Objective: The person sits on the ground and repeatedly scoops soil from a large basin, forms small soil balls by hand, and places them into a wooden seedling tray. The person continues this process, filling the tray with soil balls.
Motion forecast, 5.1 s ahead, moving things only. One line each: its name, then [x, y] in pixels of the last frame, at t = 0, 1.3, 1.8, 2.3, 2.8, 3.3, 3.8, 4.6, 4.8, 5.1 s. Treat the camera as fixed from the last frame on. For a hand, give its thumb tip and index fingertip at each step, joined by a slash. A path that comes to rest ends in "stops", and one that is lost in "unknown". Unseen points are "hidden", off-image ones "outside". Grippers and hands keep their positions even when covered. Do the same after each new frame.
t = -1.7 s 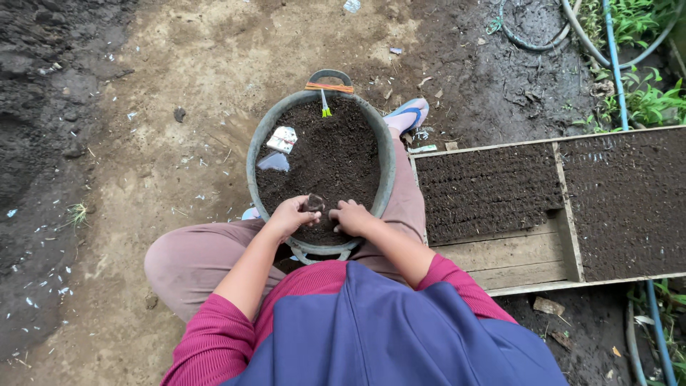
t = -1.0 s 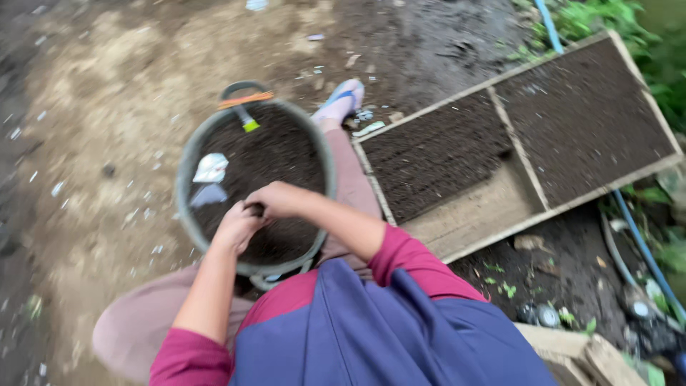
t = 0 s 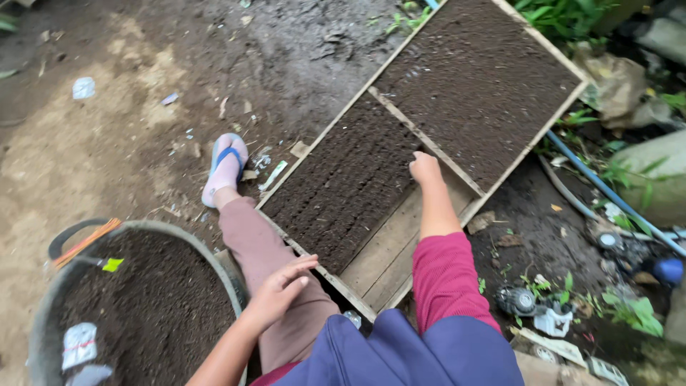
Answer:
small clear plastic seedling bag: hidden outside outside outside [143, 381] [158, 369] [151, 361] outside [142, 381] outside
left hand: [305, 279]/[318, 264] outside outside outside outside/[139, 382] outside/[161, 382] outside/[149, 373] [164, 385]/[158, 369] outside/[165, 377] outside/[149, 381]
right hand: [415, 163]/[413, 156] [130, 346]/[124, 342] outside outside [187, 364]/[188, 347] [102, 366]/outside [183, 324]/[179, 330] outside outside outside

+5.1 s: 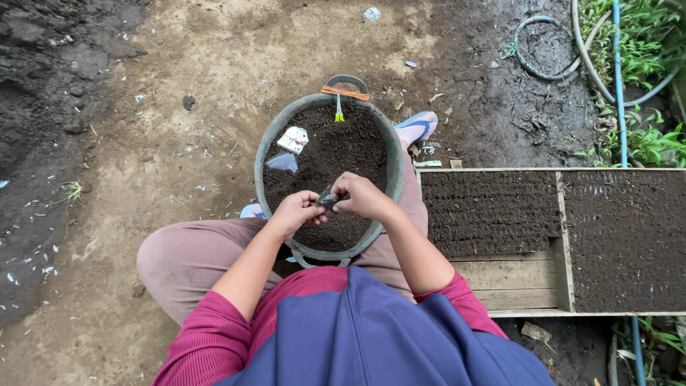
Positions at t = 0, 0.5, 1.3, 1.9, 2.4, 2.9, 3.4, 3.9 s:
small clear plastic seedling bag: [326, 199] [319, 209] [326, 207] [326, 195] [529, 221] hidden hidden hidden
left hand: [325, 210]/[325, 202] [327, 222]/[329, 206] [336, 219]/[335, 202] [335, 209]/[329, 188] [480, 237]/[488, 219] [492, 254]/[499, 249] [425, 213]/[432, 208] [262, 156]/[260, 156]
right hand: [335, 208]/[336, 198] [335, 186]/[337, 179] [350, 150]/[334, 174] [330, 204]/[324, 192] [525, 228]/[530, 218] [560, 252]/[562, 247] [548, 234]/[550, 234] [475, 182]/[483, 171]

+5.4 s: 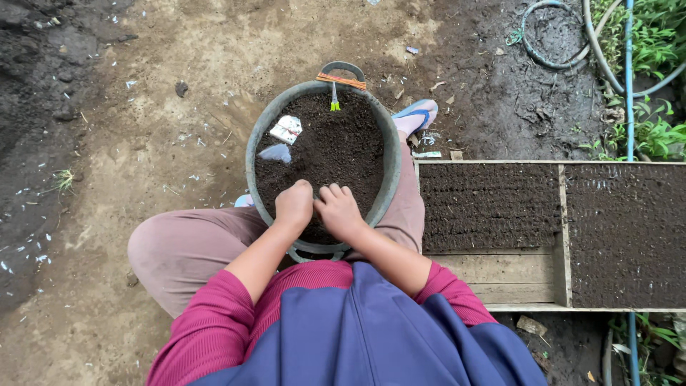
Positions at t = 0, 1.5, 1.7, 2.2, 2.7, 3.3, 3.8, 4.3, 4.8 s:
small clear plastic seedling bag: [316, 196] [315, 191] [320, 194] [492, 218] [580, 242] hidden hidden hidden hidden
left hand: [313, 198]/[307, 197] [313, 201]/[317, 186] [318, 200]/[315, 186] [439, 231]/[445, 220] [474, 254]/[478, 249] [477, 250]/[480, 248] [471, 237]/[480, 234] [255, 150]/[257, 135] [261, 144]/[256, 135]
right hand: [315, 205]/[319, 207] [341, 191]/[325, 177] [313, 204]/[313, 185] [488, 224]/[491, 212] [580, 247]/[587, 247] [563, 238]/[563, 236] [563, 236]/[564, 237] [539, 219]/[555, 218] [485, 167]/[501, 156]

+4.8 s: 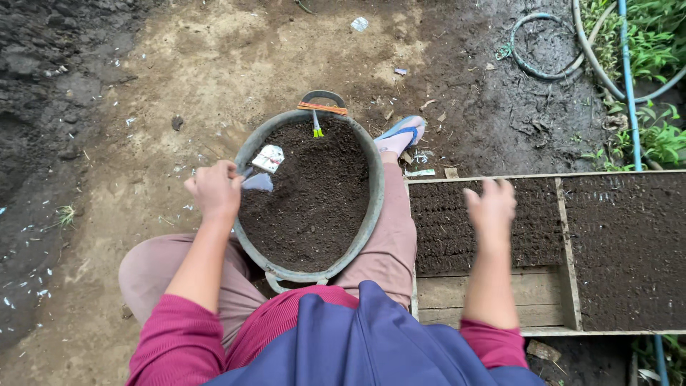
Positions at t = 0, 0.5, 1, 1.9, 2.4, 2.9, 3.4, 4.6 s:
small clear plastic seedling bag: [247, 173] [298, 224] [302, 234] [305, 227] [303, 223] [300, 222] [377, 221] hidden
left hand: [241, 179]/[235, 171] [296, 217]/[294, 207] [289, 242]/[292, 236] [298, 229]/[301, 225] [308, 240]/[298, 228] [295, 230]/[297, 216] [366, 229]/[372, 224] [460, 273]/[468, 271]
right hand: [468, 192]/[483, 180] [300, 220]/[300, 210] [313, 237]/[310, 234] [308, 212]/[311, 220] [302, 188]/[294, 209] [289, 234]/[292, 212] [382, 230]/[381, 216] [580, 263]/[581, 266]

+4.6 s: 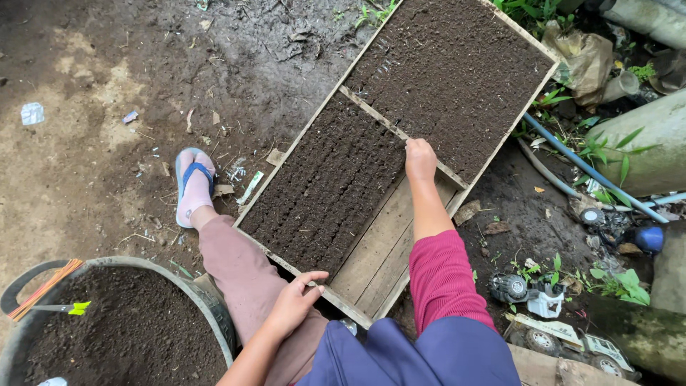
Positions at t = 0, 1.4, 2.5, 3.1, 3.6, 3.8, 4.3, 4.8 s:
left hand: [321, 290]/[327, 276] [309, 291]/[317, 277] outside outside outside outside outside outside
right hand: [408, 147]/[410, 149] [392, 174]/[404, 166] [326, 240]/[337, 245] [223, 296]/[234, 268] outside outside outside outside

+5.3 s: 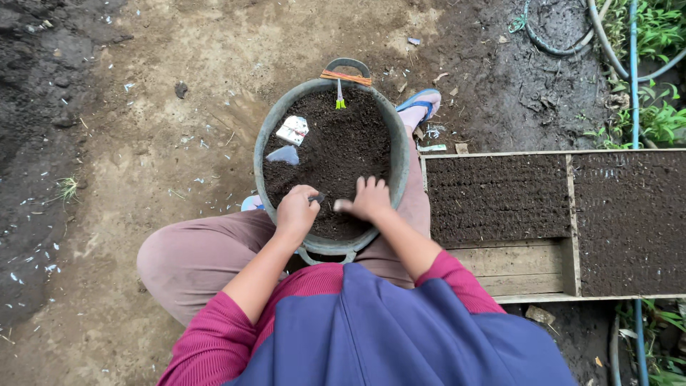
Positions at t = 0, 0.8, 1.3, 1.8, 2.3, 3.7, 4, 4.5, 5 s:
small clear plastic seedling bag: [316, 198] [338, 199] [328, 192] [362, 206] [446, 251] hidden hidden hidden hidden
small clear plastic seedling bag: hidden hidden hidden hidden hidden [288, 153] [333, 208] [323, 193] [319, 184]
left hand: [314, 201]/[317, 195] [341, 212]/[333, 202] [328, 200]/[331, 185] [359, 214]/[360, 206] [438, 277]/[455, 268] [316, 183]/[317, 182] [329, 197]/[327, 189] [318, 192]/[316, 188] [313, 187]/[319, 181]
right hand: [335, 205]/[362, 180] [348, 156]/[339, 173] [354, 190]/[340, 176] [370, 215]/[369, 208] [445, 257]/[449, 253] [322, 198]/[322, 171] [332, 198]/[331, 194] [328, 206]/[329, 205] [330, 222]/[327, 206]

